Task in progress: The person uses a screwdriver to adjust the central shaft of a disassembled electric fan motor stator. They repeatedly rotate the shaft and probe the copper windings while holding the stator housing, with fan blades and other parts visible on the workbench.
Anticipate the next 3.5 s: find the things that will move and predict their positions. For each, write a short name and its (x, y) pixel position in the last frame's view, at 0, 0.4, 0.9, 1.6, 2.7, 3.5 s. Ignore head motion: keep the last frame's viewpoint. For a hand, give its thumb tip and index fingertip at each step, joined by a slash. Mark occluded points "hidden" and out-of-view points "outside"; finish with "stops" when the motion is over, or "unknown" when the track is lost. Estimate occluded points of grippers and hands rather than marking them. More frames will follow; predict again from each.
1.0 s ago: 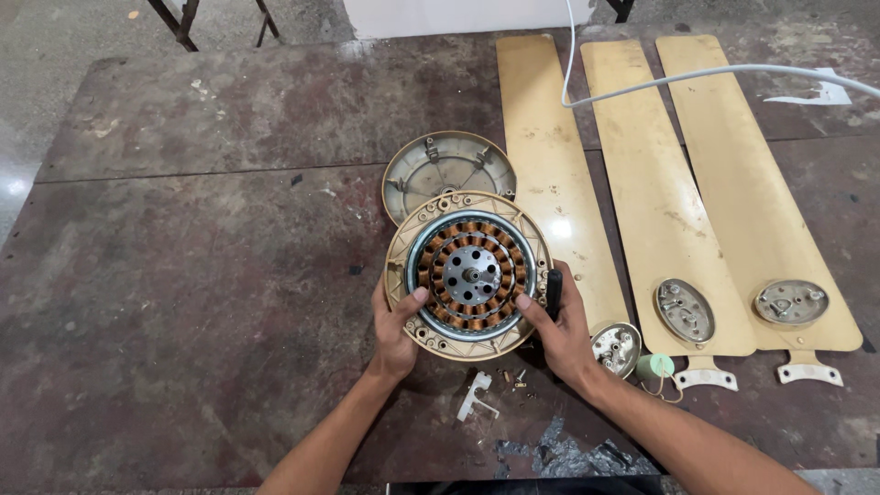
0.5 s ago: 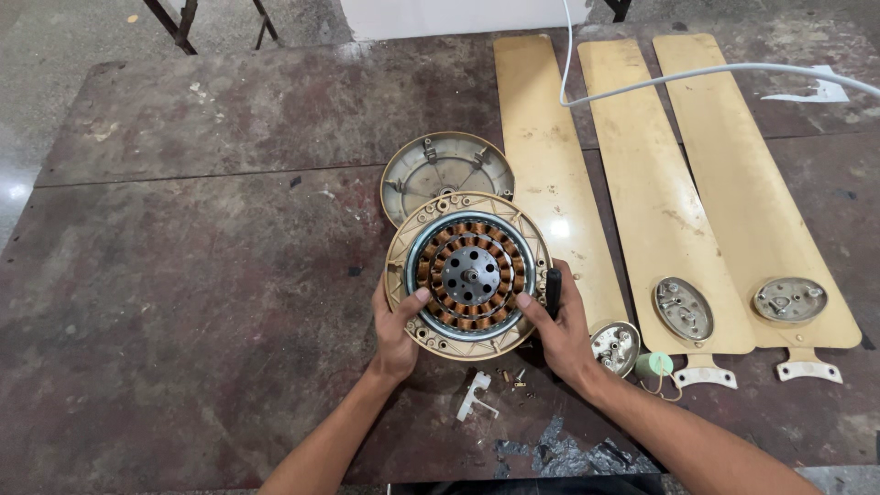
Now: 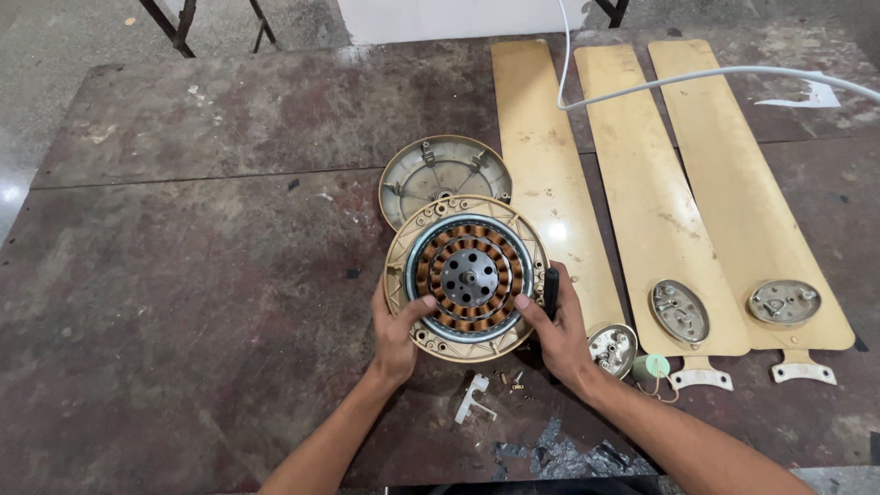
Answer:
round fan motor housing with copper stator windings: (467, 279) (466, 279) (464, 279) (452, 280) (445, 277) (444, 276)
black-handled screwdriver: (551, 292) (547, 295) (546, 295) (578, 327) (519, 341) (556, 326)
left hand: (431, 298)/(428, 264) (400, 279)/(423, 258) (380, 275)/(415, 265) (372, 274)/(386, 245) (369, 271)/(384, 243) (359, 269)/(382, 245)
right hand: (521, 299)/(527, 275) (518, 300)/(523, 271) (520, 300)/(528, 262) (584, 340)/(561, 318) (496, 338)/(491, 328) (553, 333)/(535, 309)

